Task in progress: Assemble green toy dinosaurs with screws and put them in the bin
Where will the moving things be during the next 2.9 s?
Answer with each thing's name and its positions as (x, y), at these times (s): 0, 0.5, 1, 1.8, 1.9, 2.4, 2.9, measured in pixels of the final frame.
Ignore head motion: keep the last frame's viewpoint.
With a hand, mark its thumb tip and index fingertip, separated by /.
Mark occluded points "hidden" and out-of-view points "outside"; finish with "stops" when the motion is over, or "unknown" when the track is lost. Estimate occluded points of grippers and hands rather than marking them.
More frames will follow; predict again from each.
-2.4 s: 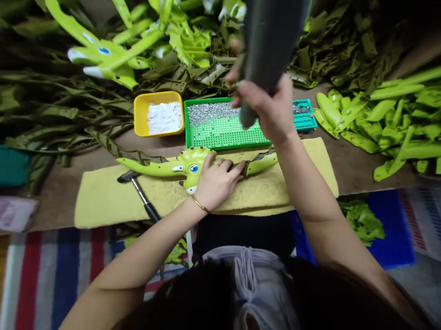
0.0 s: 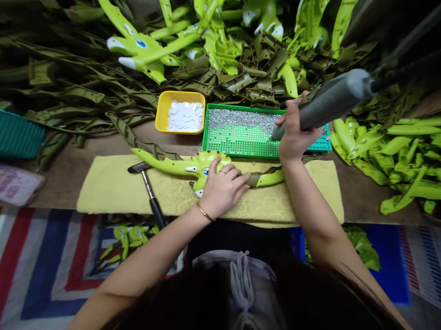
gray electric screwdriver: (325, 103) (338, 177) (327, 100) (337, 147) (332, 149) (318, 97) (314, 96)
left hand: (249, 183)/(250, 177) (249, 184)/(251, 176) (249, 184)/(251, 177) (249, 183)/(251, 177) (249, 184)/(251, 177) (220, 183)/(221, 175) (214, 184)/(202, 183)
right hand: (300, 100)/(300, 99) (284, 179)/(298, 163) (298, 101)/(300, 102) (290, 158)/(299, 136) (281, 162)/(292, 141) (288, 98)/(291, 98) (290, 97)/(293, 98)

